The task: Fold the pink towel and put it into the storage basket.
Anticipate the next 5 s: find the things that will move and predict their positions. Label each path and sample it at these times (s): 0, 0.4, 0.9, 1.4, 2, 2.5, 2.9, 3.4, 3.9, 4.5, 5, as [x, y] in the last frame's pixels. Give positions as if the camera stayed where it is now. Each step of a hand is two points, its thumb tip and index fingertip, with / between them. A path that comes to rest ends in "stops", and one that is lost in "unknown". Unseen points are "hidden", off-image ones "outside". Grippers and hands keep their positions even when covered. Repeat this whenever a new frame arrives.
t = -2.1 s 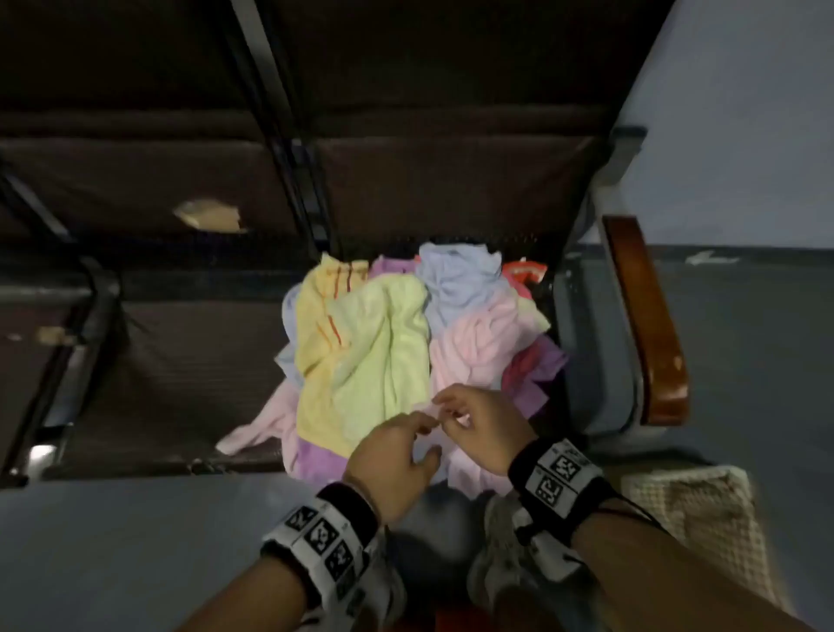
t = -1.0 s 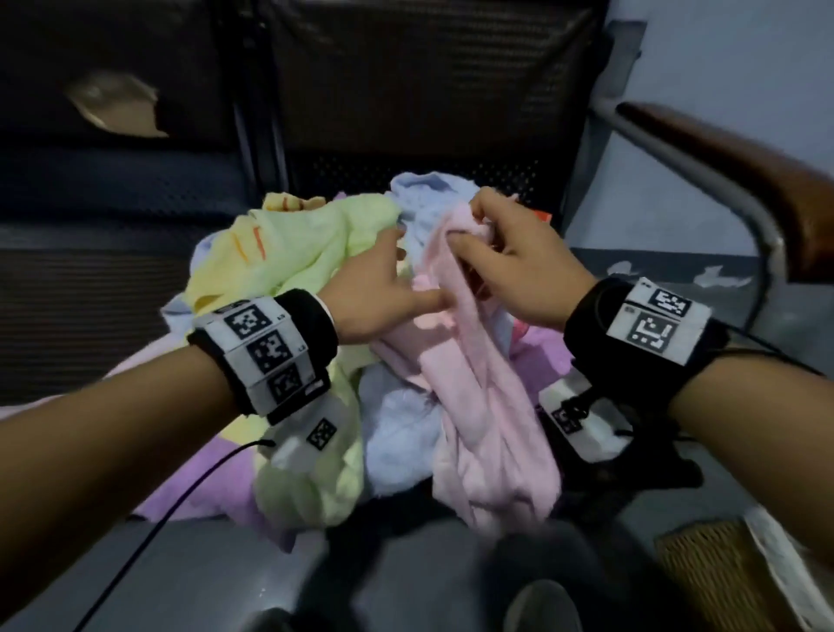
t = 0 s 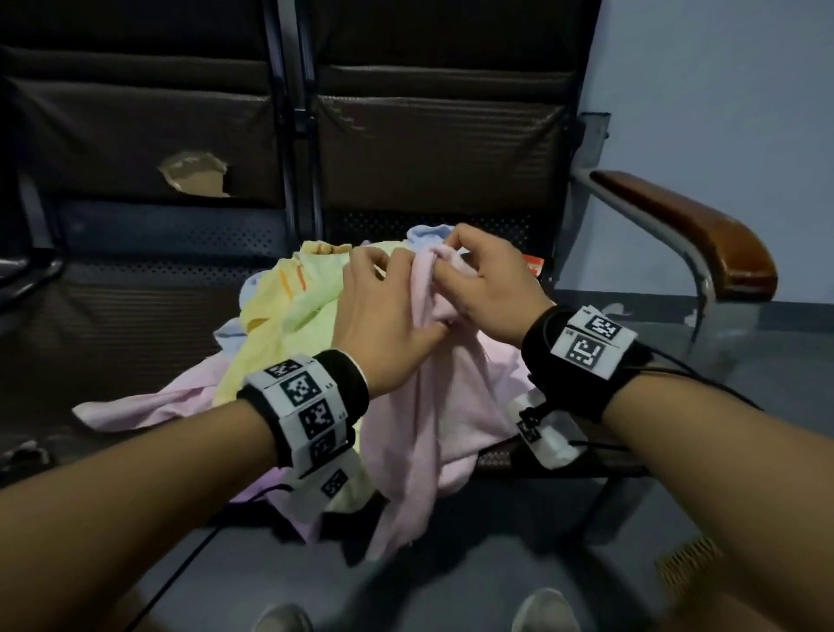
pink towel: [430, 397] [436, 381] [428, 372] [410, 395] [415, 367] [428, 355] [425, 356] [421, 283] [419, 241] [439, 274] [455, 309]
left hand: [446, 317]/[423, 267] [371, 269]/[371, 288] [320, 247]/[336, 236] [348, 236]/[349, 237] [305, 237]/[304, 238] [298, 262]/[304, 253] unknown
right hand: [432, 259]/[445, 270] [457, 283]/[463, 283] [443, 292]/[444, 264] [376, 339]/[418, 366] [447, 355]/[473, 371] [474, 347]/[487, 348] [508, 322]/[542, 348] [603, 172]/[568, 174] [617, 36]/[641, 52] [553, 105]/[542, 132] [506, 112]/[489, 143]

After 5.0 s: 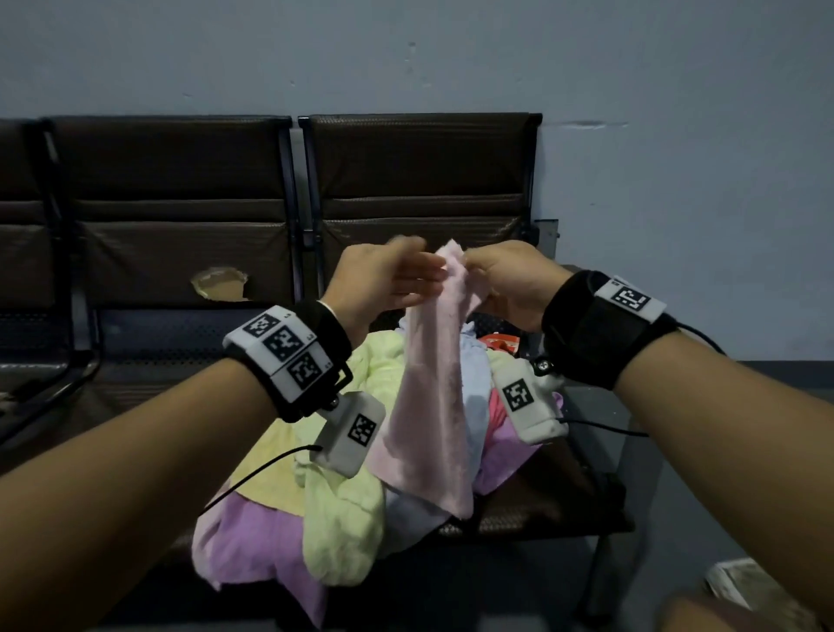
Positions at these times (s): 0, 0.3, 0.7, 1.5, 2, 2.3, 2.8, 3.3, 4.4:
pink towel: [433, 391] [459, 381] [477, 384] [488, 431] [484, 412] [481, 417] [482, 409] [482, 420] [700, 425]
left hand: [422, 246]/[437, 267] [428, 318]/[438, 314] [440, 260]/[433, 278] [449, 414]/[447, 426] [450, 361]/[441, 376] [454, 373]/[443, 357] [449, 419]/[452, 416] [446, 376]/[435, 385] [699, 438]/[672, 379]
right hand: [451, 259]/[442, 277] [468, 270]/[452, 274] [505, 290]/[517, 291] [526, 438]/[519, 436] [507, 382]/[521, 383] [498, 393]/[506, 377] [532, 447]/[532, 453] [527, 409]/[530, 397] [712, 418]/[677, 403]

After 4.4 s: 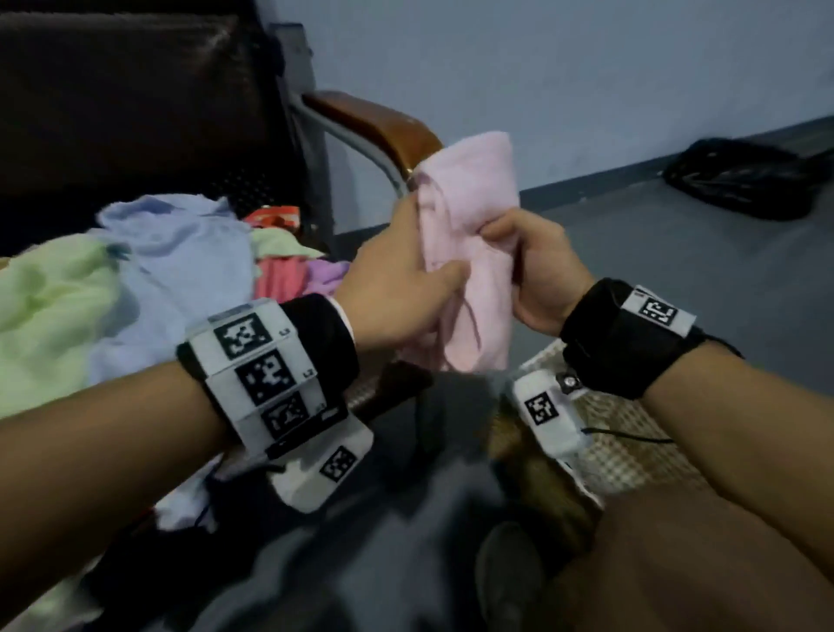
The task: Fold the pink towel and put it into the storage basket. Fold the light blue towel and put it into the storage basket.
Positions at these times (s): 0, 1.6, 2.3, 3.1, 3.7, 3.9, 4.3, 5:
pink towel: [469, 248] [577, 422] stops
light blue towel: [176, 280] [176, 280] [176, 280] [204, 365] [278, 345] [297, 343] [275, 326] [226, 324]
left hand: [467, 264]/[436, 200] [604, 350]/[592, 361] [200, 355]/[202, 342] [218, 315]/[220, 358] [198, 258]/[189, 255] [219, 271]/[209, 278] [161, 251]/[149, 246] [45, 217]/[32, 256]
right hand: [480, 237]/[449, 230] [595, 368]/[585, 377] [219, 337]/[223, 333] [225, 300]/[220, 299] [234, 257]/[272, 272] [282, 241]/[295, 254] [265, 227]/[253, 215] [201, 225]/[181, 191]

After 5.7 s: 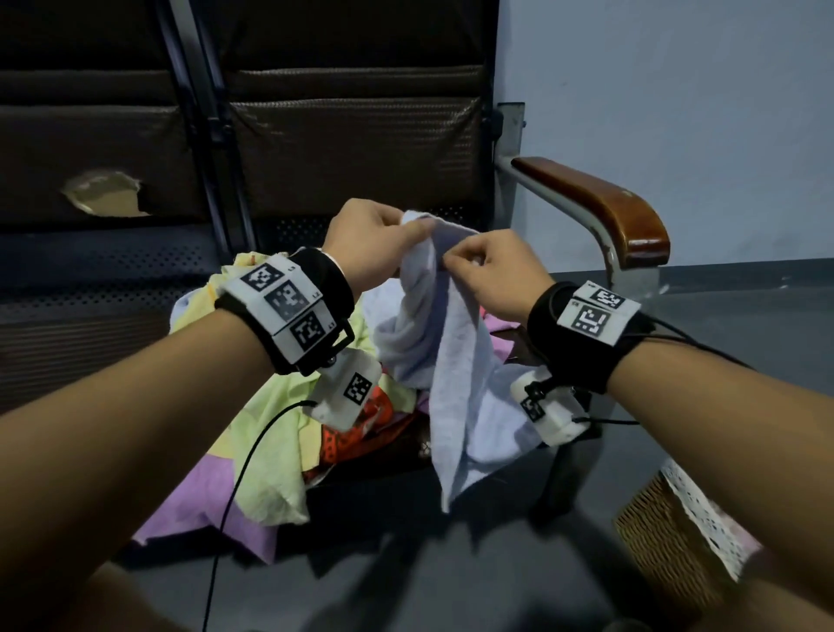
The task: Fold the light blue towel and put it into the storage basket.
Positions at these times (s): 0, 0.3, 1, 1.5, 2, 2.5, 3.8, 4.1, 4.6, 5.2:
light blue towel: [450, 349] [454, 357] [467, 334] [473, 313] [459, 326] [453, 328] [455, 342] [448, 342] stops
left hand: [432, 218]/[418, 250] [443, 242]/[438, 256] [373, 211]/[390, 218] [370, 196]/[385, 190] [353, 219]/[370, 203] [341, 212]/[334, 216] [324, 237]/[315, 244] [288, 231]/[302, 233] [340, 259]/[338, 247] [323, 226]/[320, 236]
right hand: [448, 257]/[445, 279] [412, 291]/[440, 308] [468, 284]/[484, 298] [486, 261]/[503, 278] [459, 250]/[471, 276] [467, 277]/[478, 286] [510, 284]/[547, 302] [509, 311]/[537, 319] [529, 287]/[549, 308] [517, 290]/[503, 279]

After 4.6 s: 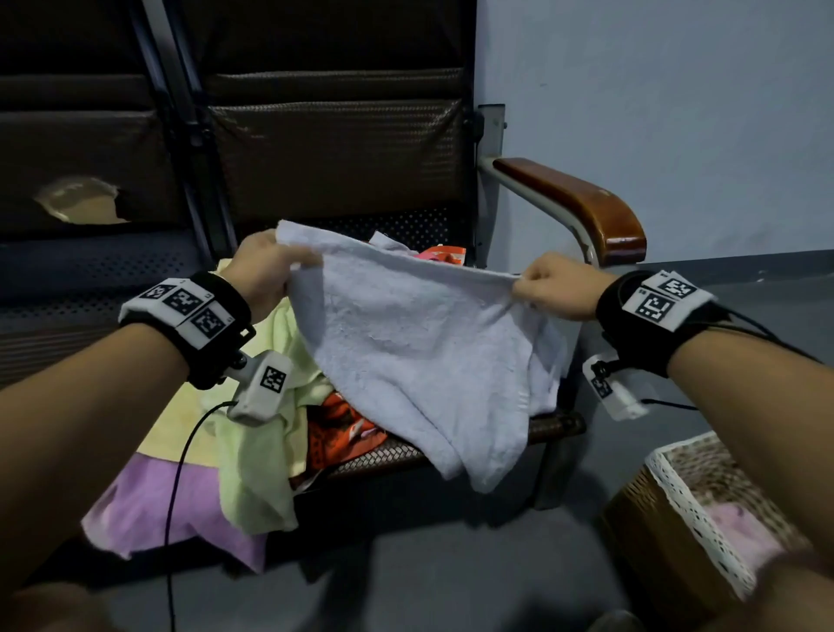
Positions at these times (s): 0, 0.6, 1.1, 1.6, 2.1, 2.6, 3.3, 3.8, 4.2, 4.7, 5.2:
light blue towel: [430, 341] [427, 340] [421, 345] [427, 326] [407, 264] [439, 279] [434, 152] [443, 354] [438, 334] [433, 339] [448, 343]
left hand: [322, 262]/[320, 251] [305, 230]/[302, 240] [300, 251]/[297, 250] [281, 187]/[278, 201] [425, 116]/[425, 129] [404, 174]/[415, 195] [382, 118]/[371, 91] [394, 340]/[381, 360] [397, 286]/[392, 308] [402, 381]/[407, 330] [397, 317]/[376, 341]
right hand: [511, 287]/[530, 307] [499, 289]/[486, 279] [520, 308]/[511, 305] [488, 222]/[491, 260] [420, 85]/[405, 127] [453, 150]/[413, 140] [497, 109]/[481, 125] [484, 363]/[499, 372] [478, 300]/[486, 309] [468, 397]/[459, 349] [496, 326]/[503, 339]

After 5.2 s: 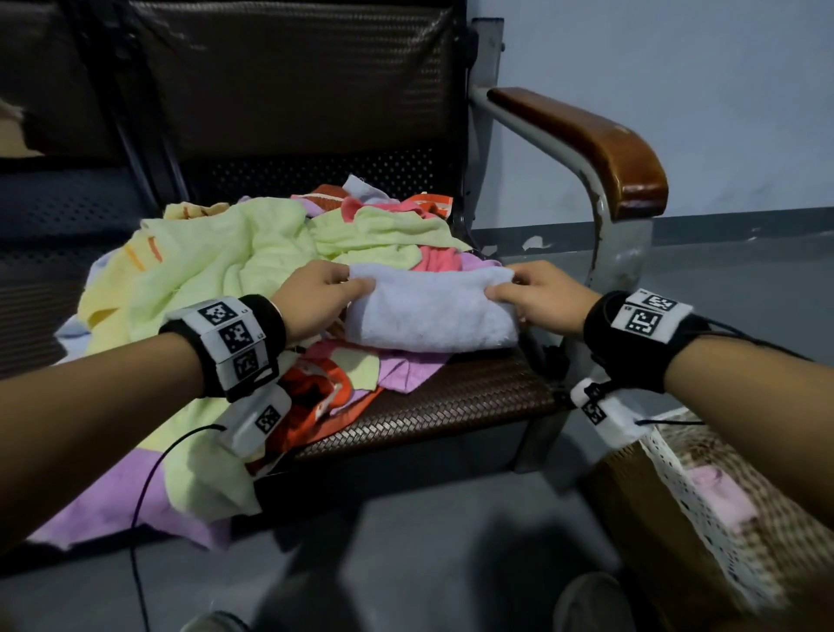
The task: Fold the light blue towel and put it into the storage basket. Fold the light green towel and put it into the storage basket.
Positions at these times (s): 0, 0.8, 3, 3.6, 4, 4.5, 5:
light blue towel: [431, 310] [413, 294] [771, 566] [771, 566] hidden hidden hidden
light green towel: [224, 280] [224, 280] [224, 280] [224, 280] [224, 280] [268, 345] [341, 340]
left hand: [372, 278]/[348, 305] [399, 296]/[400, 271] [826, 485]/[819, 498] [433, 294]/[436, 289] [268, 280]/[231, 285] [326, 237]/[334, 258] [361, 232]/[360, 241]
right hand: [487, 289]/[494, 303] [421, 334]/[422, 289] [807, 495]/[788, 505] [465, 304]/[461, 309] [321, 301]/[317, 300] [321, 223]/[311, 242] [427, 198]/[417, 185]

